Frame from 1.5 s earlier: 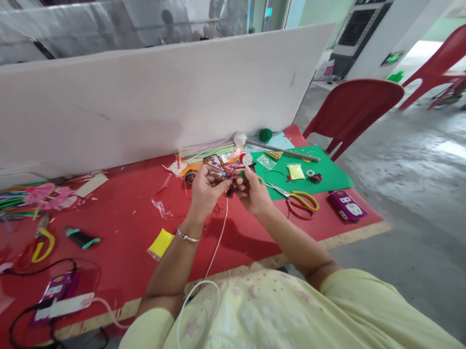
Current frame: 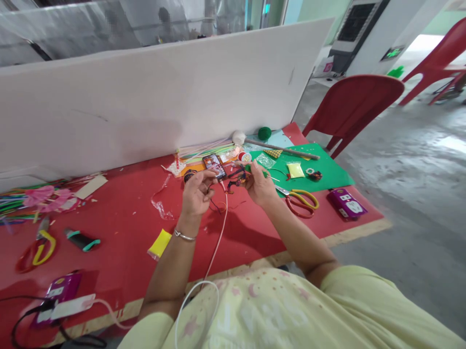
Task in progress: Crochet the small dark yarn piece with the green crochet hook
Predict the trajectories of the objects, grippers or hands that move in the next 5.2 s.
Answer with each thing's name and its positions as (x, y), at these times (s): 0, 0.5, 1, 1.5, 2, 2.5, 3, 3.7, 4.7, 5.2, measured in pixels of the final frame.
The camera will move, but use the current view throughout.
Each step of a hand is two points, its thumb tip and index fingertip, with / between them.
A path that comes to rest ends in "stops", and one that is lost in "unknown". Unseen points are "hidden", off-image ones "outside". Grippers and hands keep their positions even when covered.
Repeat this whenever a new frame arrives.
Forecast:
green crochet hook: (255, 171) (242, 181) (246, 180) (247, 177) (243, 177) (244, 183) (237, 177) (239, 176) (248, 171) (251, 180)
small dark crocheted yarn piece: (236, 179) (230, 193) (231, 193) (230, 190) (226, 187) (227, 185) (223, 187) (225, 184) stops
left hand: (203, 174)/(214, 176) (181, 174)/(199, 164) (212, 175)/(213, 160) (228, 183)/(194, 152) (225, 183)/(196, 149) (227, 182)/(192, 150) (221, 179)/(185, 150) (221, 178)/(185, 162) (220, 185)/(198, 148) (217, 181)/(190, 148)
right hand: (250, 160)/(240, 164) (239, 175)/(231, 180) (240, 172)/(229, 175) (242, 167)/(231, 169) (236, 169)/(228, 176) (233, 175)/(228, 175) (233, 167)/(224, 172) (237, 165)/(225, 171) (234, 169)/(231, 179) (229, 176)/(229, 185)

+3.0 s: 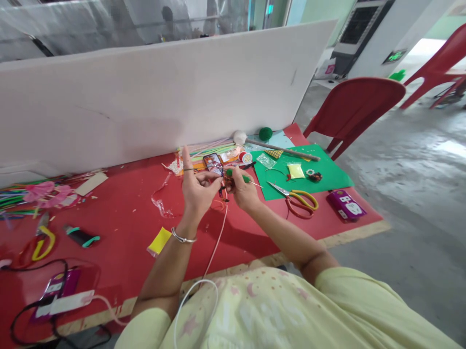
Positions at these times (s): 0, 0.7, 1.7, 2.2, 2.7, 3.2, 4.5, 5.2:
green crochet hook: (238, 176) (239, 175) (248, 171) (252, 179) (236, 187) (246, 183) (231, 185) (240, 181)
small dark crocheted yarn piece: (224, 186) (226, 183) (223, 182) (224, 182) (214, 191) (203, 196) (213, 184) (208, 194)
left hand: (222, 177)/(187, 148) (222, 176)/(186, 160) (221, 184)/(200, 147) (217, 180)/(192, 147) (217, 181)/(210, 153) (210, 187)/(210, 158) (214, 173)/(195, 148) (211, 180)/(213, 158)
right hand: (234, 166)/(224, 171) (238, 164)/(226, 170) (235, 168)/(232, 178) (230, 175)/(230, 184) (221, 192)/(222, 180) (226, 188)/(221, 188) (216, 189)/(213, 174) (229, 196)/(218, 179)

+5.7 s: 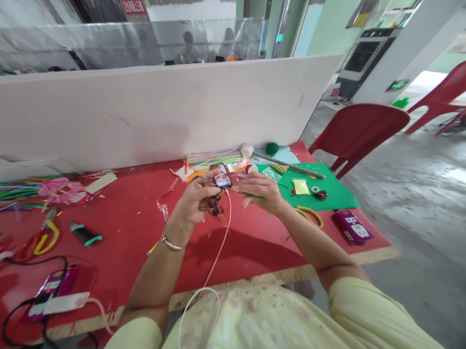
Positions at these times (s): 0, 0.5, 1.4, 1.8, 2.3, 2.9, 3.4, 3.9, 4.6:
green crochet hook: (253, 196) (260, 193) (246, 194) (245, 194) (256, 190) (246, 189) (238, 186) (247, 175) (244, 202)
small dark crocheted yarn piece: (215, 204) (216, 206) (225, 200) (226, 195) (217, 204) (227, 194) (227, 202) (229, 206) (230, 205)
left hand: (222, 190)/(222, 172) (225, 197)/(229, 179) (228, 192)/(224, 171) (227, 186)/(224, 168) (219, 194)/(226, 176) (231, 190)/(227, 170) (229, 196)/(228, 177) (231, 202)/(233, 184) (227, 197)/(231, 181)
right hand: (238, 208)/(232, 192) (250, 208)/(238, 197) (240, 187)/(230, 188) (234, 193)/(228, 184) (244, 199)/(233, 190) (239, 182)/(231, 187) (235, 172)/(231, 186) (233, 183)/(238, 187) (229, 208)/(226, 196)

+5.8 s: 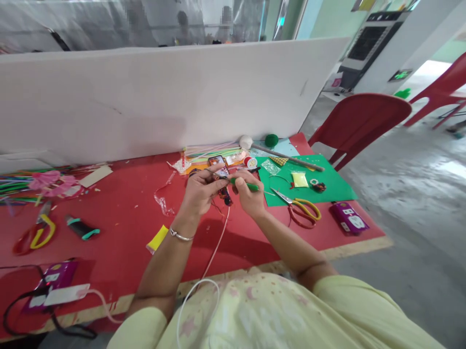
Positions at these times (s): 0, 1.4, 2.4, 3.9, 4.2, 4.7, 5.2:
green crochet hook: (245, 184) (253, 184) (246, 180) (244, 178) (240, 174) (240, 169) (242, 165)
small dark crocheted yarn piece: (225, 193) (213, 198) (226, 180) (223, 178) (222, 189) (227, 185) (228, 188)
left hand: (231, 181)/(225, 167) (223, 187)/(224, 178) (229, 179)/(225, 160) (227, 180)/(222, 161) (229, 179)/(227, 168) (226, 186)/(228, 174) (227, 183)/(223, 180)
right hand: (235, 178)/(227, 179) (239, 197)/(234, 183) (241, 169)/(234, 173) (233, 171)/(227, 173) (238, 167)/(229, 170) (234, 155)/(234, 170) (232, 155)/(229, 169)

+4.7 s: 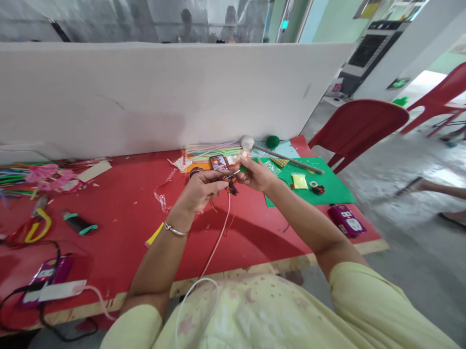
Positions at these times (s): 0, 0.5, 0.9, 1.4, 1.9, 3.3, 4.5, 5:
green crochet hook: (244, 169) (245, 165) (248, 165) (247, 165) (248, 164) (255, 164) (251, 191) (259, 175)
small dark crocheted yarn piece: (230, 184) (231, 187) (232, 187) (233, 187) (233, 187) (231, 194) (227, 190) (230, 195)
left hand: (230, 185)/(232, 173) (230, 182)/(226, 179) (232, 182)/(228, 180) (232, 183)/(227, 180) (233, 182)/(228, 179) (230, 186)/(228, 184) (232, 186)/(234, 175) (231, 194)/(237, 188)
right hand: (239, 155)/(237, 169) (236, 154)/(232, 168) (237, 155)/(235, 168) (235, 153)/(235, 168) (236, 154)/(235, 167) (236, 165)/(239, 175) (235, 195)/(228, 185) (243, 170)/(244, 184)

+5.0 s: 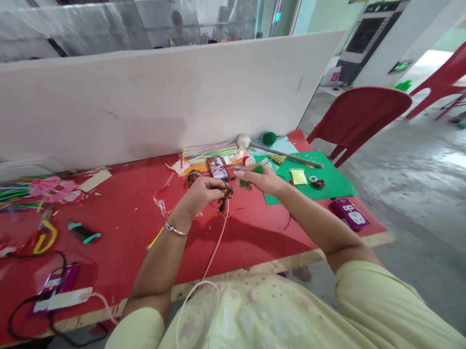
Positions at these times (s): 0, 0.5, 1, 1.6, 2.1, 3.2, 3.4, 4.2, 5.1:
green crochet hook: (252, 174) (242, 179) (253, 177) (246, 203) (249, 196) (244, 196) (245, 191) (245, 181) (241, 180)
small dark crocheted yarn piece: (225, 197) (228, 194) (226, 197) (224, 183) (225, 183) (225, 185) (221, 191) stops
left hand: (225, 195)/(232, 189) (226, 187)/(231, 181) (228, 192)/(231, 188) (226, 180)/(228, 176) (227, 183)/(228, 173) (226, 181)/(225, 170) (222, 186)/(223, 175) (225, 179)/(224, 171) (223, 179)/(221, 172)
right hand: (235, 171)/(237, 185) (239, 171)/(238, 180) (238, 177)/(238, 185) (232, 193)/(229, 192) (231, 195)/(228, 182) (229, 193)/(226, 182) (229, 195)/(223, 186) (233, 182)/(222, 178) (228, 184)/(220, 173)

